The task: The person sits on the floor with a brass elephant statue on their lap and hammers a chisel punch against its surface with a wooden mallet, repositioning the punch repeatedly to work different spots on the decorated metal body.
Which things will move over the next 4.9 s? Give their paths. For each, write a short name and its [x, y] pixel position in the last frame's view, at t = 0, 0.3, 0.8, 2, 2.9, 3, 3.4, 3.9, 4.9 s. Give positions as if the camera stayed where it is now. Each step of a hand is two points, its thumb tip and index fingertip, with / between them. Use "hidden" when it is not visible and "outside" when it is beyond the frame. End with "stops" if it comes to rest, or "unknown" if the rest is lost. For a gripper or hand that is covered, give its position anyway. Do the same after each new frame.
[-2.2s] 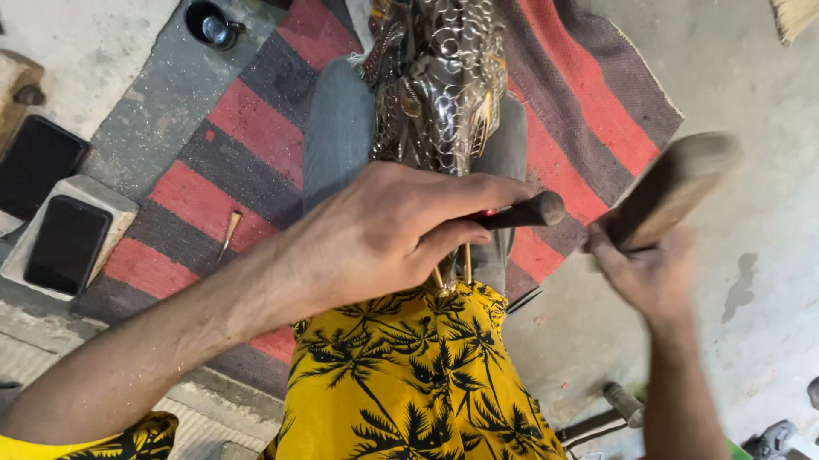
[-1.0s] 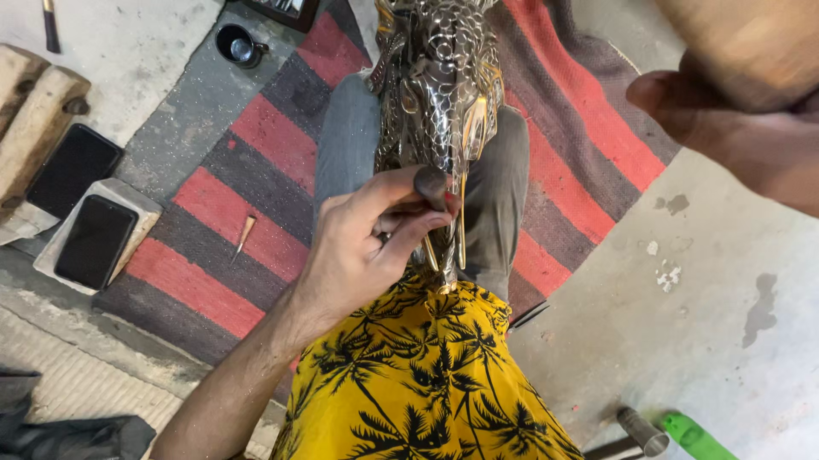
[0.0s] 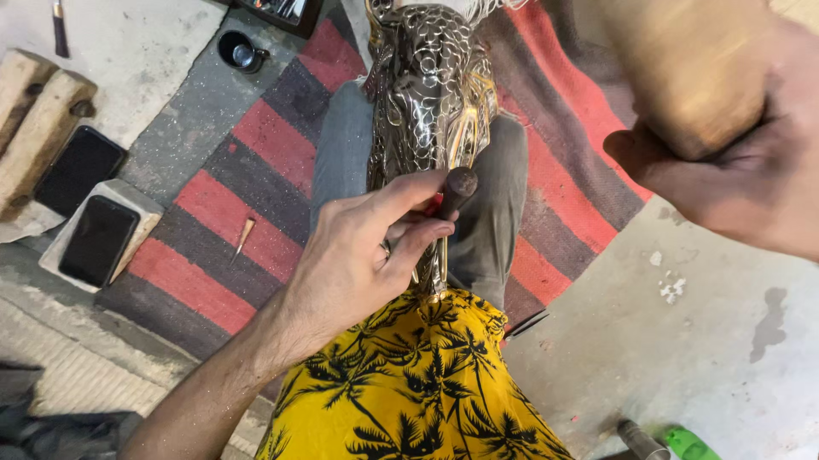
wooden mallet stick: [685, 70] [586, 168] [715, 218] [677, 231] [589, 105] [507, 169] [488, 183] [609, 168] [592, 272]
dark steel chisel punch: [453, 194] [465, 203] [494, 241] [480, 217] [440, 207] [414, 215] [382, 234] [472, 221] [407, 74]
left hand: [442, 230]/[451, 178] [449, 229]/[469, 182] [445, 248]/[499, 230] [463, 249]/[492, 197] [425, 236]/[436, 194] [418, 236]/[419, 206] [409, 239]/[390, 223] [448, 247]/[468, 206] [408, 118]/[412, 54]
right hand: [615, 162]/[634, 128] [616, 209]/[609, 174] [599, 243]/[623, 237] [590, 267]/[599, 271] [588, 188]/[636, 143] [598, 196]/[609, 158] [588, 201]/[600, 154] [643, 224]/[660, 175] [534, 279]/[536, 277]

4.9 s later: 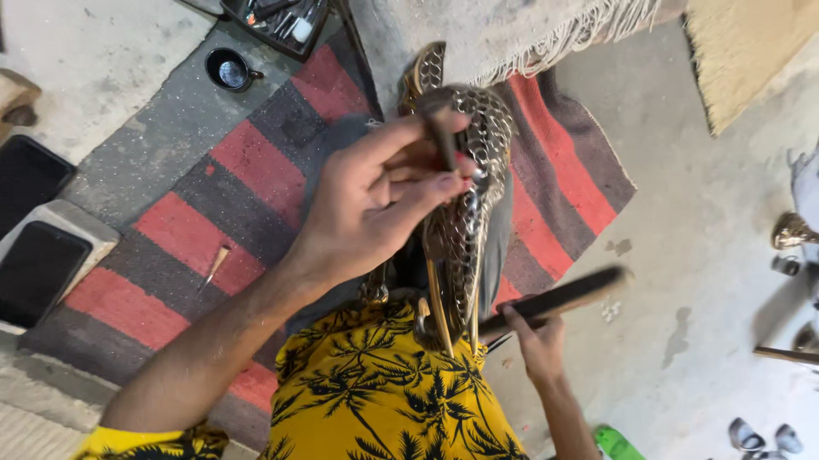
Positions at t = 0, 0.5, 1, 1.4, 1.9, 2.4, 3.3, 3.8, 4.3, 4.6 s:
wooden mallet stick: [558, 302] [714, 257] [681, 240] [693, 314] [702, 375] [719, 303] [707, 273] [623, 204] [724, 209] [720, 241]
dark steel chisel punch: [445, 141] [546, 176] [561, 208] [567, 244] [562, 286] [577, 231] [557, 231] [516, 182] [540, 186] [554, 224]
left hand: [444, 184]/[451, 122] [522, 211]/[572, 144] [533, 218]/[592, 191] [534, 259]/[594, 233] [499, 265]/[591, 290] [525, 253]/[580, 232] [506, 239]/[564, 217] [498, 207]/[526, 170] [502, 210]/[562, 169] [516, 245]/[577, 207]
right hand: [506, 307]/[507, 304] [618, 281]/[629, 275] [665, 250]/[687, 232] [640, 280]/[663, 277] [641, 306]/[649, 316] [638, 293]/[658, 291] [624, 267]/[649, 262] [635, 231]/[648, 204] [679, 207]/[709, 194] [657, 259]/[663, 257]

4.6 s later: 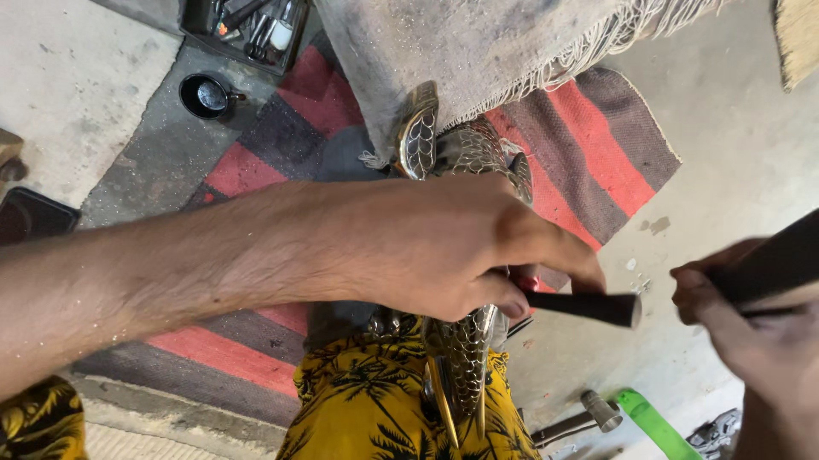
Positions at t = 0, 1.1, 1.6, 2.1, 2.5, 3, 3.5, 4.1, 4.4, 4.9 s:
wooden mallet stick: [774, 266] [751, 345] [772, 337] [704, 325] [726, 365] [695, 313] [523, 301] [504, 308] [508, 302] [505, 359]
dark steel chisel punch: [569, 304] [577, 321] [578, 321] [572, 306] [570, 337] [541, 291] [371, 265] [394, 285] [352, 292] [359, 326]
engraved brass elephant statue: [463, 164] [463, 164] [463, 164] [463, 164] [463, 164] [463, 164] [463, 164] [460, 268] [444, 289] [426, 311]
left hand: [525, 326]/[599, 285] [527, 329]/[608, 323] [527, 327]/[610, 312] [517, 331]/[583, 307] [508, 330]/[592, 331] [495, 295]/[581, 300] [354, 256]/[376, 259] [451, 308]/[424, 279] [403, 313]/[374, 292] [419, 338]/[384, 311]
right hand: [695, 279]/[702, 278] [649, 317]/[662, 322] [685, 309]/[716, 303] [640, 311]/[668, 311] [638, 299]/[669, 309] [615, 296]/[630, 300] [512, 305]/[528, 301] [474, 300]/[441, 307] [501, 283]/[496, 286] [498, 106]/[473, 132]

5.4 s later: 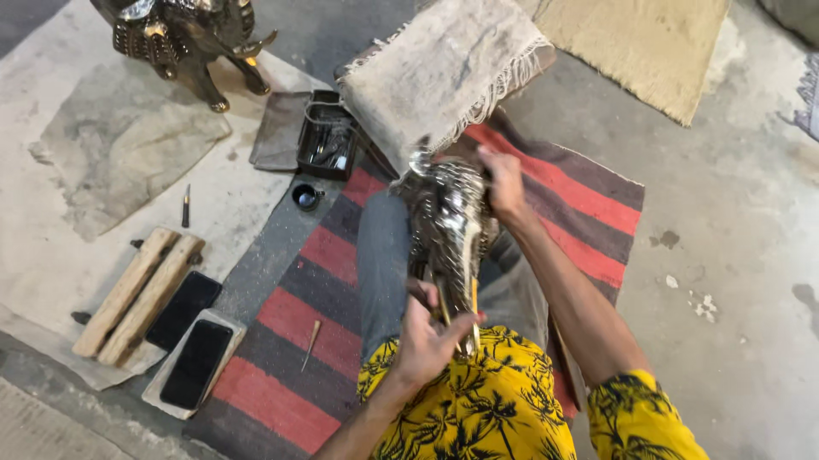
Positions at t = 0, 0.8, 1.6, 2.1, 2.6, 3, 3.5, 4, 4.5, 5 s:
wooden mallet stick: [563, 364] hidden [564, 353] [563, 315] [535, 155] [504, 193] [628, 120] [642, 236] [682, 281] [687, 240]
dark steel chisel punch: [422, 296] [438, 322] [413, 234] [449, 223] [444, 232] [443, 252] [464, 206] [547, 236] [551, 229] [548, 221]
engraved brass elephant statue: [448, 224] [465, 208] [463, 179] stops
left hand: [484, 303]/[444, 288] [481, 346]/[444, 323] [413, 245]/[416, 231] [468, 239]/[447, 204] [466, 239]/[448, 215] [467, 245]/[462, 227] [475, 215]/[475, 189] [505, 244]/[553, 221] [509, 244]/[557, 215] [494, 230]/[551, 203]
right hand: [472, 119]/[475, 159] [513, 172]/[502, 184] [543, 296]/[569, 294] [550, 292]/[550, 296] [577, 163]/[562, 135] [577, 152]/[553, 137] [595, 157]/[597, 125] [588, 265]/[595, 257] [614, 270]/[633, 258] [644, 235]/[657, 225]

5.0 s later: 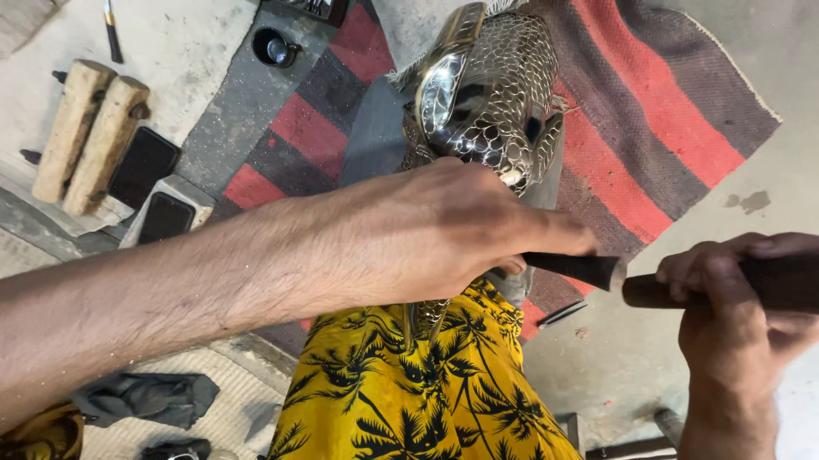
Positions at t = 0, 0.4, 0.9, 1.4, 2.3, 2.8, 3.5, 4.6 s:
wooden mallet stick: [761, 284] [745, 245] outside [674, 188] [708, 159] [744, 64] [664, 152] [701, 299]
dark steel chisel punch: [564, 266] [561, 251] [536, 218] [489, 240] [458, 226] [467, 223] [485, 212] [564, 270]
left hand: [486, 243]/[584, 238] [513, 260]/[582, 244] [507, 247]/[547, 200] [486, 258]/[480, 223] [464, 246]/[450, 210] [473, 245]/[458, 207] [479, 240]/[482, 197] [500, 247]/[578, 256]
right hand: [705, 268]/[732, 265] [697, 249]/[699, 263] [775, 200]/[786, 213] [781, 189]/[780, 160] [793, 195]/[778, 156] [811, 183]/[789, 146] [782, 179]/[768, 156] [681, 279]/[714, 273]

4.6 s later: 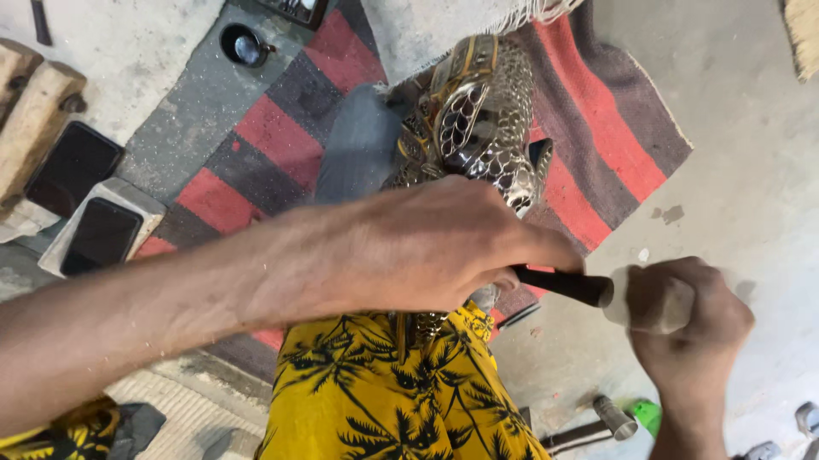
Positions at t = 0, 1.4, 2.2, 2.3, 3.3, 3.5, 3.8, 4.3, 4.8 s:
wooden mallet stick: [653, 302] [602, 114] [616, 109] [593, 165] [685, 230] [767, 278] [733, 322] [717, 375] [664, 307]
dark steel chisel punch: [557, 282] [451, 227] [464, 237] [466, 233] [541, 244] [557, 255] [559, 304] [556, 313] [556, 285]
left hand: [496, 261]/[569, 270] [460, 259]/[450, 223] [463, 251]/[463, 223] [469, 249]/[468, 223] [515, 264]/[553, 222] [534, 262]/[606, 228] [527, 293]/[597, 296] [496, 283]/[570, 311] [509, 264]/[576, 270]
right hand: [637, 285]/[663, 279] [689, 165]/[674, 124] [720, 187]/[702, 181] [741, 186]/[709, 172] [673, 264]/[695, 245] [664, 276]/[693, 268] [637, 293]/[652, 296] [646, 302]/[663, 310] [640, 291]/[665, 297]

